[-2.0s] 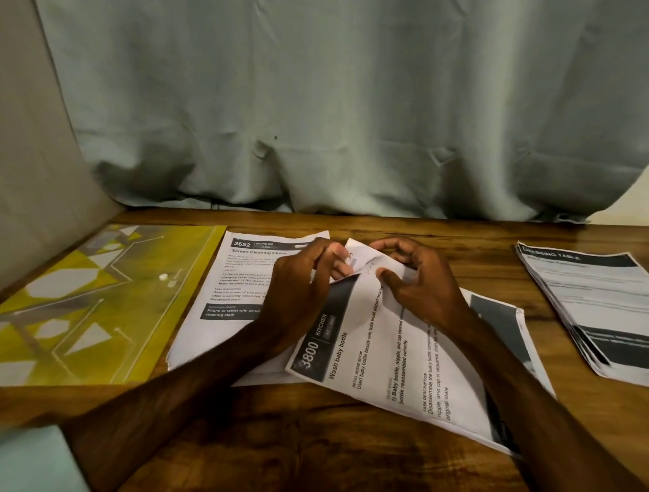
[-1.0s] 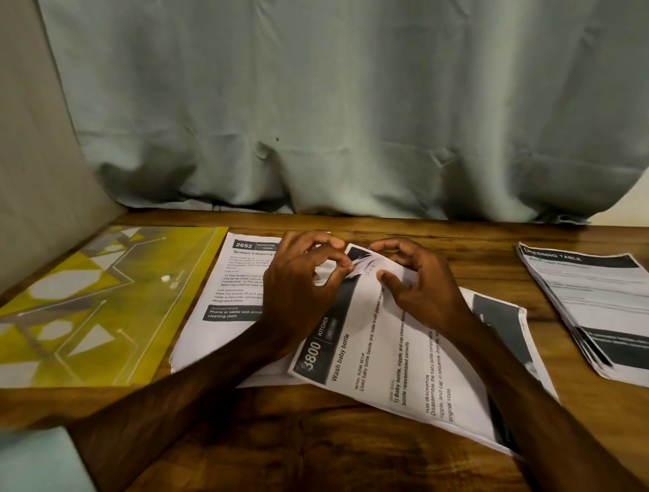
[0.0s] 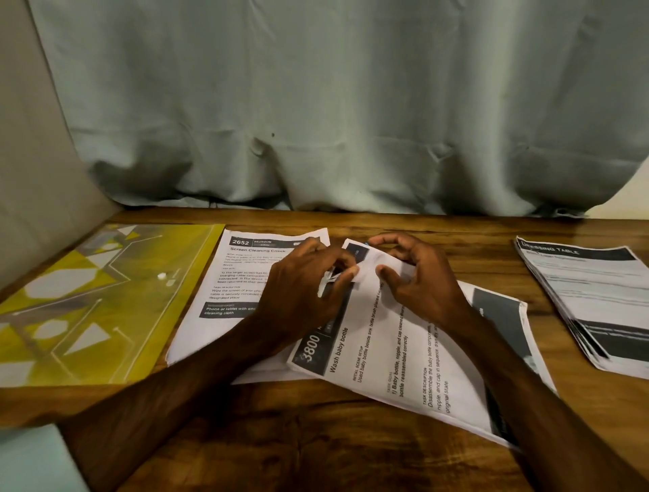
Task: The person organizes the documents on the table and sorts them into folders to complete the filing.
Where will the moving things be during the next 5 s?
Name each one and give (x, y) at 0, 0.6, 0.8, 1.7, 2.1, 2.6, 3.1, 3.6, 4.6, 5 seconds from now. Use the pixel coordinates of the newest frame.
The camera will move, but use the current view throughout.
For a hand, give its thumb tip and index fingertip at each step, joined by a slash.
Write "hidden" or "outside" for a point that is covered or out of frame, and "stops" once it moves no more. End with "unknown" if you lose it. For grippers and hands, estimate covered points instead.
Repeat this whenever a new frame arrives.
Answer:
left hand: (350, 267)/(347, 263) (358, 272)/(340, 253) (357, 271)/(347, 260) (340, 263)/(337, 257) (348, 270)/(345, 267) (352, 262)/(338, 246) (346, 267)/(340, 261) (358, 279)/(354, 273) (353, 270)/(357, 263) (348, 260)/(341, 250)
right hand: (371, 272)/(370, 242) (374, 272)/(375, 235) (375, 273)/(376, 234) (374, 271)/(377, 230) (376, 272)/(379, 232) (375, 272)/(378, 230) (373, 271)/(377, 229) (375, 273)/(380, 227) (373, 276)/(377, 233) (373, 273)/(373, 238)

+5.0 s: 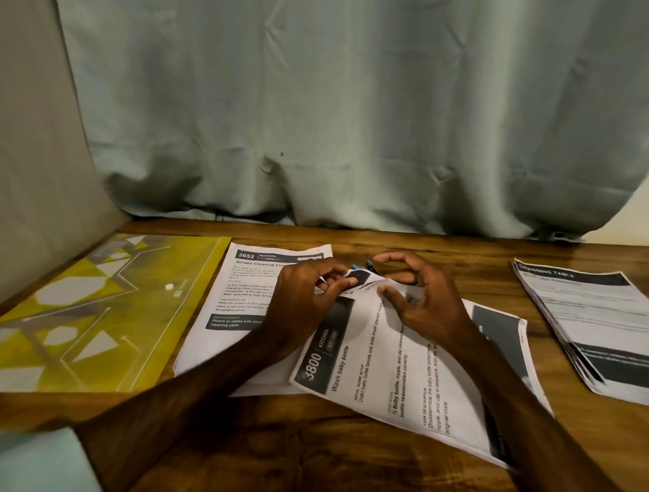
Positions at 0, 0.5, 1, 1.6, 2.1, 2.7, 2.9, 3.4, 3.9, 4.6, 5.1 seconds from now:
paper stack headed 3800 Kitchen: (418, 363) (421, 337) (430, 320) (547, 238) (513, 278) (465, 264) (462, 263) (465, 305) (522, 272) (520, 294) (499, 312)
left hand: (352, 277)/(346, 267) (366, 295)/(361, 296) (367, 253)/(363, 232) (494, 227)/(489, 212) (476, 276)/(473, 271) (429, 264)/(409, 259) (423, 271)/(403, 251) (389, 215)/(393, 233) (419, 181)/(444, 222) (447, 286)/(450, 305) (421, 270)/(423, 280)
right hand: (376, 290)/(377, 257) (407, 261)/(413, 246) (465, 274)/(460, 261) (638, 229)/(633, 214) (565, 291)/(578, 276) (533, 330)/(531, 302) (541, 314)/(559, 293) (569, 306)/(581, 285) (621, 281)/(645, 266) (594, 332)/(616, 311) (568, 328)/(591, 311)

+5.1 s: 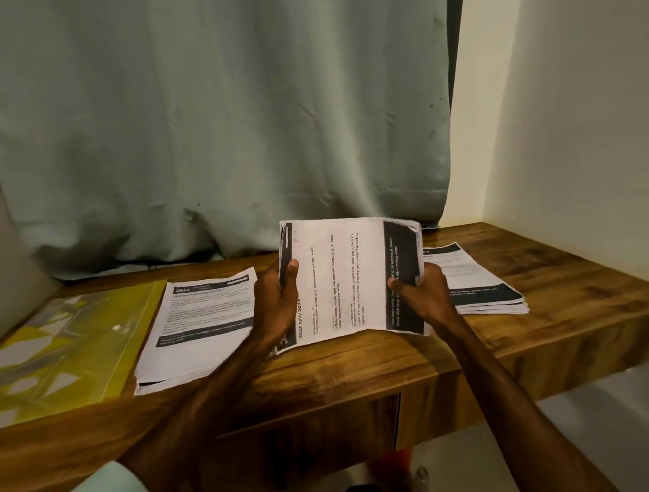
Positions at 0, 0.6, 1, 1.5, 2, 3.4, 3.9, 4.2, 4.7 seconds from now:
paper stack headed 3800 Kitchen: (350, 277) (327, 315) (332, 321) (332, 326) (332, 327) (324, 331) stops
small blue stapler: (278, 277) (278, 277) (278, 277) hidden hidden (293, 263) (297, 263) stops
left hand: (295, 261)/(301, 268) (286, 279)/(287, 284) (299, 283)/(297, 286) (294, 262)/(294, 259) (292, 262)/(292, 257) (276, 283)/(280, 285) (276, 282)/(278, 284) (277, 281)/(278, 281) (280, 279)/(274, 293)
right hand: (389, 277)/(404, 265) (318, 277)/(328, 243) (305, 269)/(304, 266) (308, 269)/(304, 267) (303, 269)/(298, 265) (285, 265)/(294, 269) (299, 265)/(293, 264) (297, 278)/(291, 264) (294, 285)/(286, 271)

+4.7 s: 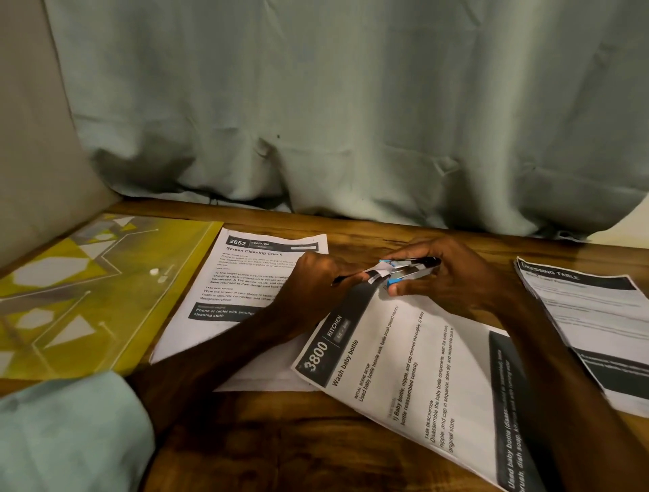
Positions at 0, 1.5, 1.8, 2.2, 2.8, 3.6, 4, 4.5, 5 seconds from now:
paper stack headed 3800 Kitchen: (416, 363) (414, 364) (414, 365) (415, 363) (417, 362) (412, 315) (379, 284) (371, 268) (274, 289)
small blue stapler: (410, 269) (395, 268) (395, 269) (399, 255) (403, 260) (478, 213) (465, 258) (459, 264) (352, 267)
left hand: (368, 273)/(350, 281) (367, 268)/(368, 267) (367, 270)/(367, 271) (366, 269)/(365, 274) (366, 272)/(366, 277) (376, 280)/(378, 265) (353, 263)/(353, 248) (323, 235)/(331, 240) (218, 272)/(210, 284)
right hand: (390, 292)/(380, 263) (383, 279)/(371, 259) (382, 280)/(372, 261) (396, 260)/(386, 243) (381, 274)/(379, 266) (449, 213)/(456, 231) (437, 259)/(432, 277) (421, 267)/(422, 273) (324, 280)/(345, 290)

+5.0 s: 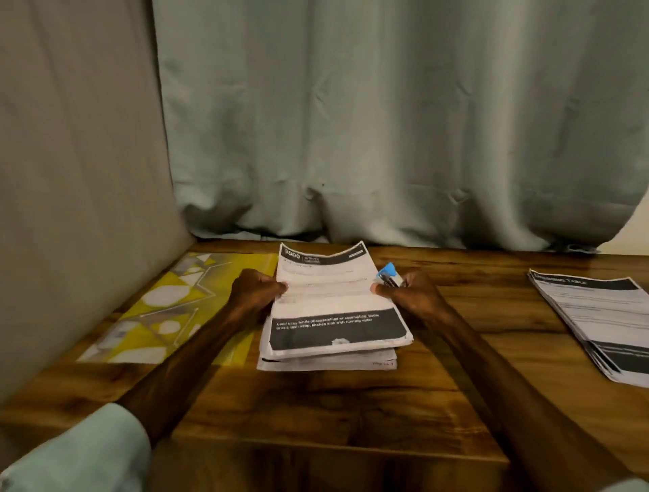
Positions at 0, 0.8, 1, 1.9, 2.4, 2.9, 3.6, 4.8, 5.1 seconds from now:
paper stack headed 3800 Kitchen: (331, 299) (325, 306) (324, 309) stops
small blue stapler: (391, 277) (385, 289) (384, 293) (464, 316) (542, 325) (643, 335) stops
paper stack headed Dressing Table: (603, 323) (603, 323) (603, 323) (603, 323) (603, 323) (623, 329) (531, 269) (430, 243) (433, 239)
left hand: (286, 289)/(282, 298) (280, 282)/(271, 294) (282, 285)/(269, 288) (391, 307)/(394, 307) (493, 336)/(495, 334) (572, 326)/(556, 322) (533, 277)/(525, 272) (440, 272)/(426, 264) (441, 277)/(429, 260)
right hand: (369, 290)/(384, 298) (364, 303)/(379, 306) (360, 304)/(377, 309) (441, 310)/(455, 312) (575, 339)/(600, 333) (570, 338)/(573, 327) (587, 318)/(591, 313) (543, 280)/(526, 290) (517, 291)/(521, 280)

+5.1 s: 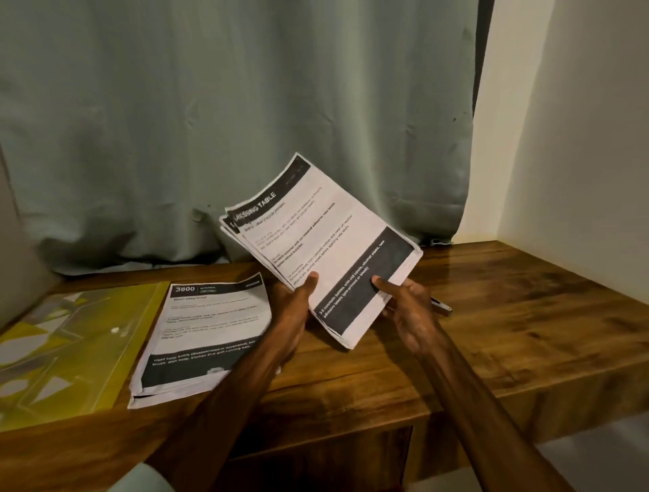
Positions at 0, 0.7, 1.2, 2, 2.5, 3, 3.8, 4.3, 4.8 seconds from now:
paper stack headed Dressing Table: (322, 246) (364, 224) (362, 255) (361, 266) (359, 265) (359, 268) (350, 264) (332, 236) (352, 250)
left hand: (318, 279)/(308, 265) (331, 249)/(325, 237) (333, 247)/(329, 241) (326, 173)/(328, 175) (324, 174)/(325, 175) (303, 184)/(306, 184) (363, 197)/(353, 199) (284, 187)/(284, 200) (286, 238)/(289, 243)
right hand: (374, 282)/(379, 272) (400, 246)/(400, 236) (391, 264)/(395, 254) (414, 182)/(411, 176) (422, 185)/(418, 178) (407, 202)/(404, 199) (389, 190)/(386, 178) (400, 254)/(397, 248) (410, 255)/(420, 244)

